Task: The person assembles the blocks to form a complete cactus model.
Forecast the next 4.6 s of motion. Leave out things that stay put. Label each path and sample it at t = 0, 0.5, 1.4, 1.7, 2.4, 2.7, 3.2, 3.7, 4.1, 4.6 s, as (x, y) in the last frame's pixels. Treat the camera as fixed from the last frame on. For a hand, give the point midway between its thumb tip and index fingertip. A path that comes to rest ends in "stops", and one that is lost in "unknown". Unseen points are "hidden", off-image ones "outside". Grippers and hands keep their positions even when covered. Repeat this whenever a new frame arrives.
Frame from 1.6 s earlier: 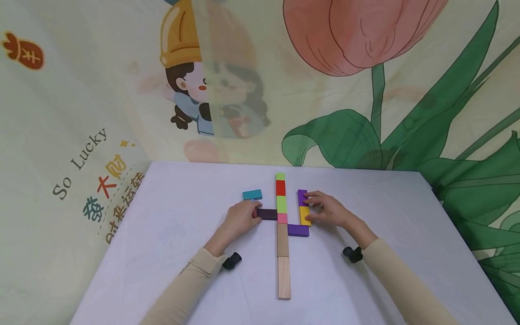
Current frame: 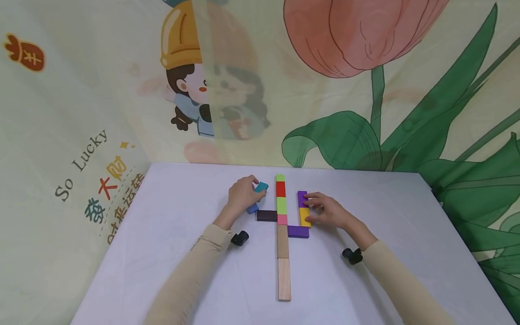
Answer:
teal rectangular block: (260, 189) (264, 198) (258, 198) stops
small light blue cube: (253, 209) (253, 209) (253, 209) (253, 209) (253, 209) (253, 209) (253, 209) (242, 204) (251, 184) (257, 186)
left hand: (260, 189) (265, 194) (260, 197) (260, 198) (264, 207) (264, 207) (257, 205) (242, 205) (251, 186) (258, 186)

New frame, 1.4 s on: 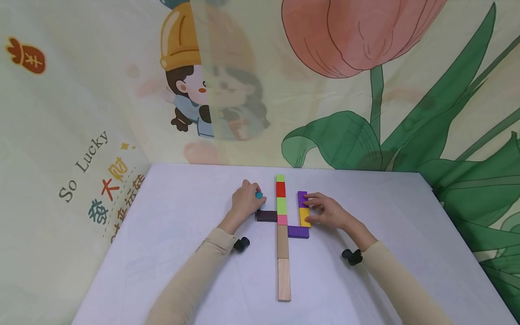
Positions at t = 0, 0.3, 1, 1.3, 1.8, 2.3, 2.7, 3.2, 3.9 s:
small light blue cube: (252, 207) (252, 207) (252, 207) (252, 207) (252, 207) (242, 204) (251, 184) (257, 186) (259, 188)
left hand: (260, 197) (260, 198) (264, 207) (264, 207) (257, 205) (243, 205) (252, 186) (259, 186) (260, 186)

